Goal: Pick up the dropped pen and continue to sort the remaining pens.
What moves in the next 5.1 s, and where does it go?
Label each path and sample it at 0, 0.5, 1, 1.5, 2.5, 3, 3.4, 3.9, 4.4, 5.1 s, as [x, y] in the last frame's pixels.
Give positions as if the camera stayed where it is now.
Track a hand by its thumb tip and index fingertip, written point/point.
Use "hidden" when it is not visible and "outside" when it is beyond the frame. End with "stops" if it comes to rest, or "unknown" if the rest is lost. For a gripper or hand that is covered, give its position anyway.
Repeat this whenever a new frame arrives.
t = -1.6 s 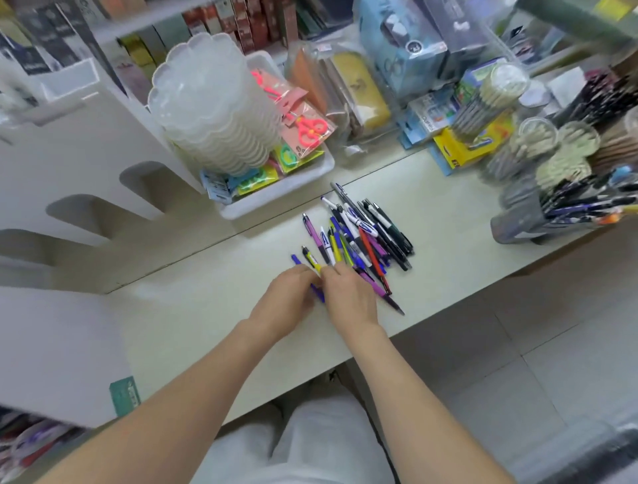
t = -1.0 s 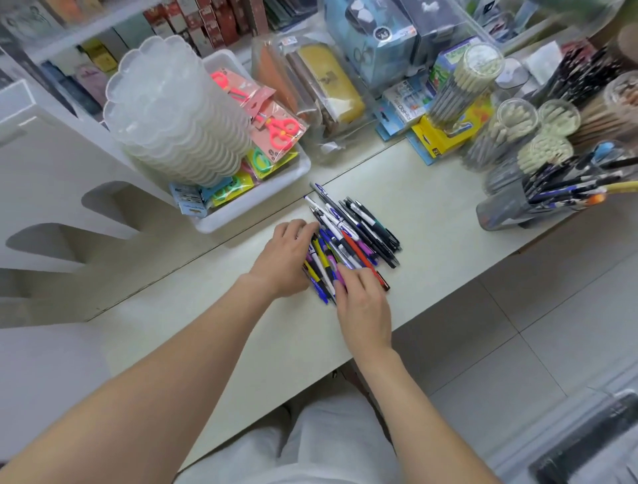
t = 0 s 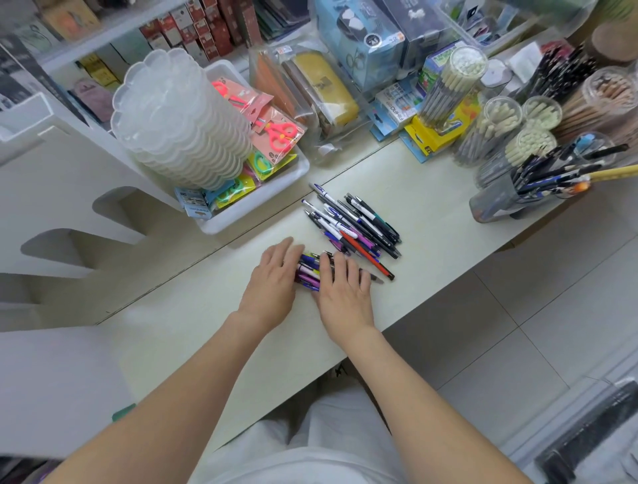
bunch of yellow, blue and purple pens: [314, 273] [301, 282] [261, 291] [234, 313] [1, 446] outside outside outside outside outside
white pen with blue tip: hidden hidden [227, 273] [184, 286] outside outside outside outside outside outside
left hand: [285, 285]/[297, 248] [267, 311]/[263, 297] [282, 282]/[283, 278] [223, 279]/[233, 283] [27, 445]/[15, 408] outside outside outside outside outside
right hand: [321, 296]/[332, 259] [322, 293]/[322, 288] [260, 312]/[255, 303] [254, 311]/[231, 318] outside outside outside outside outside outside

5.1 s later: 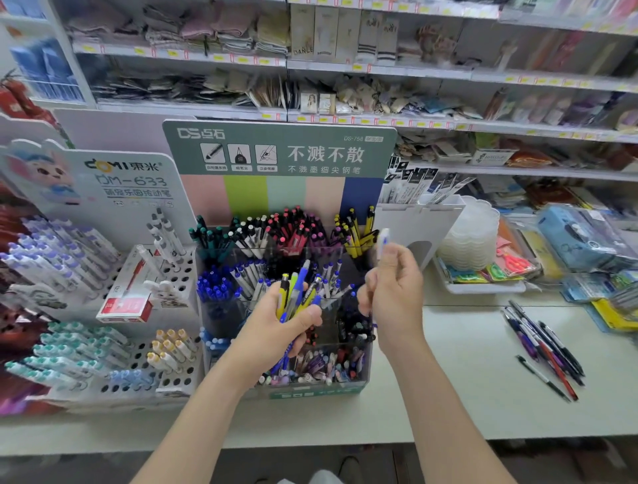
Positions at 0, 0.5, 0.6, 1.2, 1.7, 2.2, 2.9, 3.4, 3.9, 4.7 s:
bunch of yellow, blue and purple pens: [291, 309] [267, 310] [269, 310] [292, 318] [296, 325] [304, 314] [300, 310] [285, 297] [294, 315] [190, 305]
white pen with blue tip: [379, 274] [353, 289] [340, 285] hidden hidden hidden hidden hidden hidden hidden
bunch of blue pens: hidden hidden hidden hidden [357, 308] [348, 280] [344, 310] [382, 317] [332, 298] [239, 277]
yellow and black pens: hidden hidden hidden hidden hidden hidden hidden [277, 295] [287, 300] [174, 287]
lime green pen: hidden hidden hidden hidden hidden [309, 287] [295, 287] [286, 287] [297, 292] hidden
purple pen with black tip: hidden hidden hidden hidden [291, 367] [288, 358] hidden hidden hidden [220, 337]
left hand: [315, 302]/[309, 295] [280, 290]/[291, 300] [282, 292]/[293, 299] [314, 308]/[317, 301] [313, 311]/[322, 302] [325, 318]/[336, 297] [323, 311]/[325, 299] [296, 306]/[304, 298] [323, 288]/[325, 313] [213, 268]/[212, 280]
right hand: [390, 248]/[373, 253] [358, 277]/[363, 261] [349, 265]/[350, 253] [315, 282]/[307, 299] [385, 254]/[369, 257] [356, 258]/[339, 276] [317, 280]/[315, 283] [384, 282]/[379, 292] [328, 288]/[334, 291] [263, 263]/[256, 263]

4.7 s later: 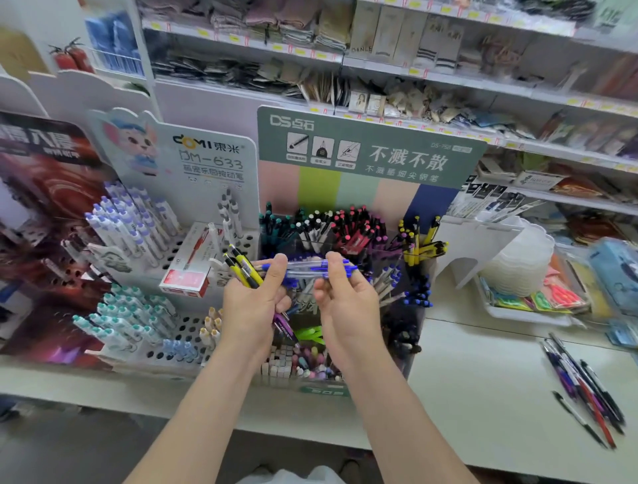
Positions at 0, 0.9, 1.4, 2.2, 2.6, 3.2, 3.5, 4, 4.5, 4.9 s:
bunch of yellow, blue and purple pens: [257, 289] [234, 284] [284, 301] [375, 291] hidden hidden hidden hidden hidden hidden
bunch of blue pens: [307, 269] [271, 270] hidden hidden hidden hidden hidden hidden hidden hidden
yellow and black pens: [244, 269] [232, 276] [285, 275] [391, 288] [475, 226] [426, 243] [420, 243] hidden hidden hidden
lime green pen: hidden hidden [288, 269] [351, 268] [381, 268] [378, 273] [374, 266] [357, 266] [338, 300] [355, 299]
purple pen with black tip: [282, 325] [278, 334] [275, 338] hidden hidden [372, 316] [370, 308] [358, 310] [328, 336] [281, 329]
left hand: [282, 257]/[280, 268] [254, 278]/[256, 278] [303, 282]/[306, 271] [389, 291]/[403, 282] [386, 270]/[393, 261] [372, 287]/[390, 258] [369, 280]/[385, 252] [355, 271]/[368, 257] [344, 296]/[341, 277] [283, 288]/[296, 281]
right hand: [332, 259]/[324, 258] [282, 261]/[281, 240] [312, 267]/[310, 256] [404, 255]/[398, 262] [496, 208]/[494, 215] [446, 223]/[432, 223] [434, 225]/[423, 217] [423, 239]/[416, 221] [343, 276]/[329, 282] [372, 289]/[373, 282]

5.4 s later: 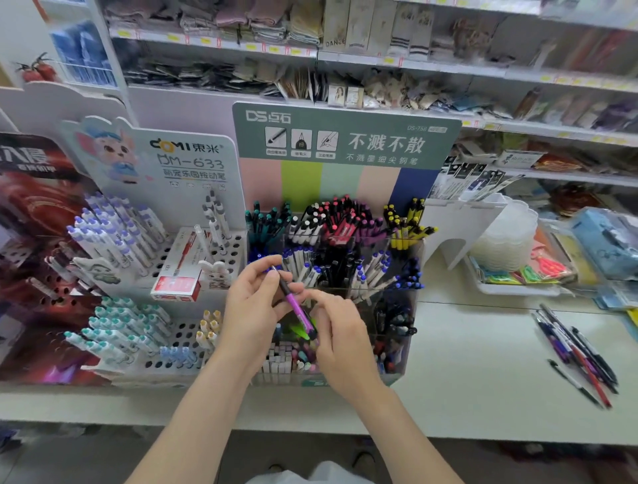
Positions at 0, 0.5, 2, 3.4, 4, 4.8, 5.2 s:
purple pen with black tip: [294, 302] [409, 221] hidden hidden hidden hidden hidden
bunch of red, blue and white pens: hidden hidden [595, 356] [557, 364] [561, 371] [527, 355] [541, 371]
left hand: [273, 273]/[281, 261] [350, 252]/[353, 241] [549, 364]/[552, 359] [528, 351]/[547, 349] [531, 360]/[546, 349] [510, 351]/[510, 342] [526, 349]/[529, 352]
right hand: [322, 313]/[303, 295] [427, 217]/[414, 217] [577, 386]/[560, 373] [550, 371]/[562, 357] [585, 400]/[582, 391] [548, 375]/[534, 377] [550, 386]/[545, 383]

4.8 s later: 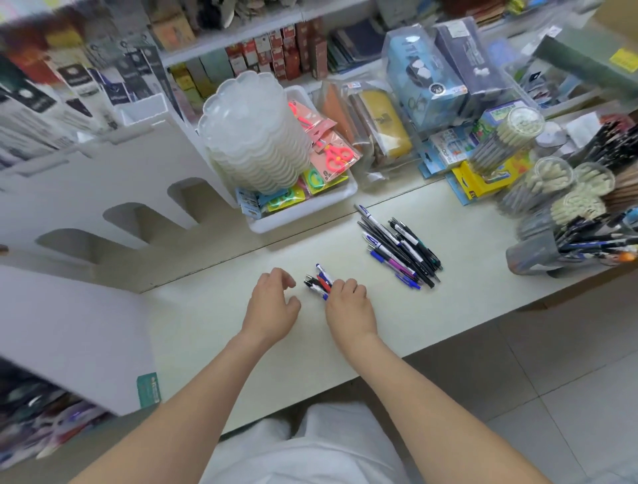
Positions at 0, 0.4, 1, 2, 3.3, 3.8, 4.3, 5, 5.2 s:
bunch of red, blue and white pens: [324, 287] [334, 306] [130, 406] outside outside outside outside outside outside
white and black pens: hidden hidden [86, 373] outside outside outside outside outside outside
left hand: [290, 301]/[291, 288] [272, 314]/[282, 312] [157, 382]/[177, 368] outside outside outside outside outside outside
right hand: [347, 304]/[343, 305] [345, 319]/[345, 314] [128, 413]/[104, 409] outside outside outside outside outside outside

